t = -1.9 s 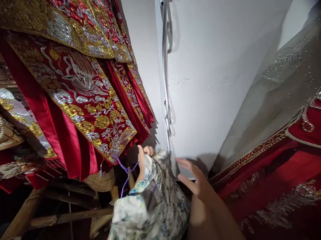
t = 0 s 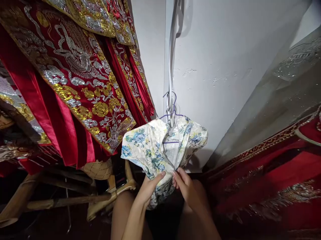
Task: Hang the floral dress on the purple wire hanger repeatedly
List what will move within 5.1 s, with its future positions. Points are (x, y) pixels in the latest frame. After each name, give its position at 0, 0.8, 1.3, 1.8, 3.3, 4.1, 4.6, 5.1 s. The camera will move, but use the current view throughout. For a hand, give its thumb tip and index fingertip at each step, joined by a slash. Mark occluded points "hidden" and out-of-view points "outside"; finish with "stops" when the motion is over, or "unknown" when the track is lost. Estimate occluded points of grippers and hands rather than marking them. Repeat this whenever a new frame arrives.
white floral dress: (163, 157) (166, 159) (171, 155) (173, 154) (180, 153) (179, 180) (168, 177) (160, 173)
left hand: (164, 173)/(161, 163) (162, 171)/(157, 164) (172, 180)/(174, 181) (176, 186)/(177, 190) unknown
right hand: (176, 172)/(177, 180) (174, 175)/(178, 186) (173, 176)/(176, 186) (178, 137)/(177, 144) (179, 159)/(180, 168) (187, 155)/(174, 163) (181, 144)/(179, 144) (176, 134)/(175, 138)

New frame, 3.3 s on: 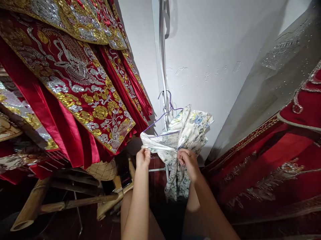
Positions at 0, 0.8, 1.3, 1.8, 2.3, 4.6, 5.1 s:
white floral dress: (178, 147) (179, 171) (169, 170) (161, 167) (163, 162) hidden hidden
purple wire hanger: (170, 120) (170, 120) (170, 120) (170, 120) (180, 126) hidden hidden
right hand: (178, 152)/(179, 160) (185, 147)/(173, 157) (178, 138)/(176, 138) (173, 130)/(174, 134) (181, 142)/(187, 146) (219, 186)/(179, 167) (197, 182)/(180, 181)

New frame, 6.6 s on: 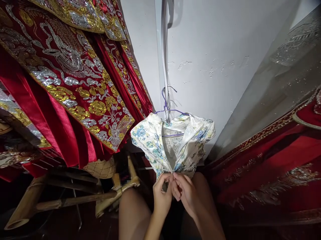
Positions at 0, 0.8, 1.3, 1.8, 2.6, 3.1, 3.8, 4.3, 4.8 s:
white floral dress: (172, 148) (170, 149) (170, 148) (173, 145) (180, 166) (172, 169) (162, 172) (157, 162) (167, 159)
purple wire hanger: (170, 121) (170, 121) (170, 121) (170, 121) (170, 121) (170, 121) (170, 121) (170, 121) (177, 122)
left hand: (172, 180)/(173, 180) (176, 178)/(177, 179) (172, 127)/(172, 130) (133, 139)/(134, 146) (165, 155)/(167, 160) (172, 167)/(172, 149) (140, 178)/(140, 177) (130, 150)/(134, 149) (138, 134)/(143, 133)
right hand: (174, 172)/(172, 184) (172, 125)/(168, 133) (173, 134)/(172, 141) (170, 158)/(171, 167) (184, 163)/(186, 171) unknown

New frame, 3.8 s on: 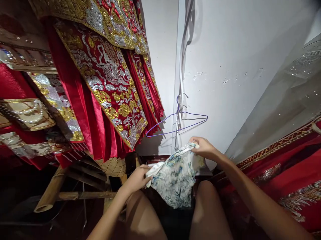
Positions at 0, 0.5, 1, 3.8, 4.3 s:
white floral dress: (175, 175) (169, 165) (181, 161) (172, 148) (177, 159)
purple wire hanger: (178, 123) (178, 123) (193, 126) (183, 115) (183, 125)
left hand: (153, 178)/(152, 178) (145, 150)/(148, 149) (155, 136)/(158, 135) (154, 156)/(160, 154) (176, 176)/(170, 167)
right hand: (192, 150)/(190, 145) (200, 142)/(197, 142) (209, 143)/(213, 145) (204, 134)/(207, 117) (197, 170)/(195, 173)

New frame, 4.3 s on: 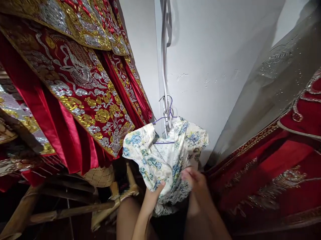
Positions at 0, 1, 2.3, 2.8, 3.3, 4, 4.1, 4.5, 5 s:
white floral dress: (166, 162) (168, 163) (171, 154) stops
left hand: (164, 180)/(159, 171) (172, 188)/(167, 178) (174, 183)/(175, 190) (174, 186)/(175, 191) (175, 186)/(175, 191) (173, 186)/(173, 191) (173, 186)/(173, 191) stops
right hand: (184, 172)/(183, 175) (180, 174)/(184, 182) (180, 160)/(178, 163) (172, 169)/(172, 161) (175, 166)/(172, 162) (175, 168)/(176, 167) (174, 167)/(174, 168) (173, 168)/(173, 170) (176, 156)/(175, 163)

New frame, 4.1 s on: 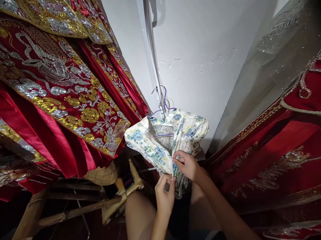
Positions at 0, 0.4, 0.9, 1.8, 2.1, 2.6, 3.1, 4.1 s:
left hand: (174, 179)/(175, 184) (174, 178)/(175, 184) (175, 179)/(175, 186) (177, 177)/(176, 185) (175, 178)/(175, 185) (177, 177)/(177, 184) (169, 161)/(171, 159) unknown
right hand: (173, 160)/(174, 161) (172, 161)/(173, 163) (175, 150)/(174, 157) (170, 156)/(176, 167) (172, 162)/(173, 167) (173, 143)/(174, 148) (171, 131)/(169, 133) (174, 152)/(174, 157)

